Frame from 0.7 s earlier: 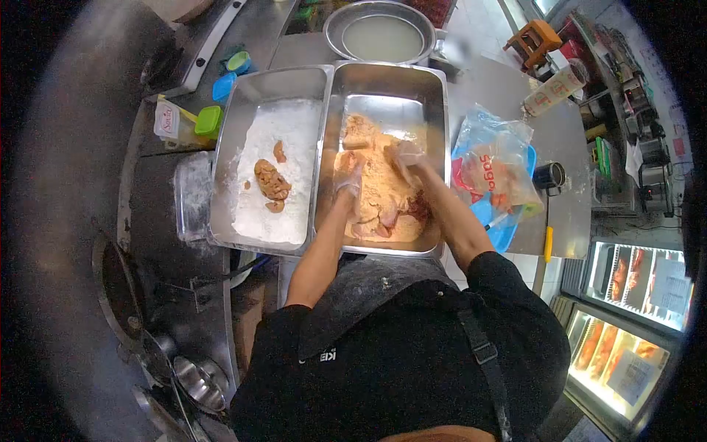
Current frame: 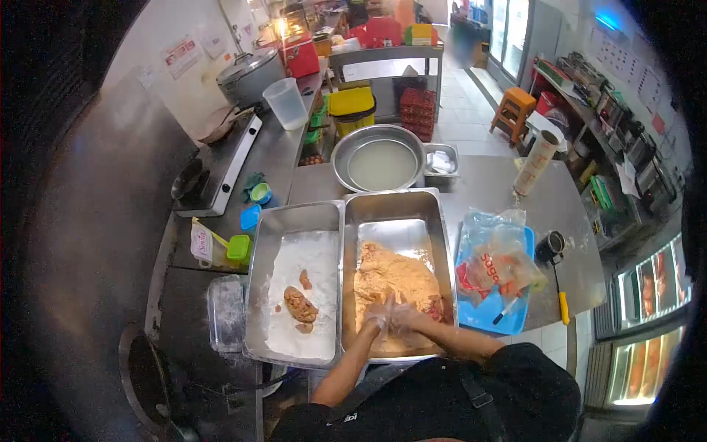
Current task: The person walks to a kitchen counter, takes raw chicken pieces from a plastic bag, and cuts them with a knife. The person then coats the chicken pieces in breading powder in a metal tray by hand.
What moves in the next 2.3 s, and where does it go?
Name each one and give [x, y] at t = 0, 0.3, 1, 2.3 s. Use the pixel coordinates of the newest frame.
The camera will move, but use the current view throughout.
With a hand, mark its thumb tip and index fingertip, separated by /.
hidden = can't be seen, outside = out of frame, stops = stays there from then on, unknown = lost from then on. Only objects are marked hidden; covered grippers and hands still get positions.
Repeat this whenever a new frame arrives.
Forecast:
left hand: [396, 301]/[380, 295] [391, 306]/[383, 313] [389, 314]/[381, 300] [380, 271]/[371, 274]
right hand: [397, 321]/[390, 312] [417, 313]/[426, 310] [400, 307]/[406, 292] [392, 279]/[389, 281]

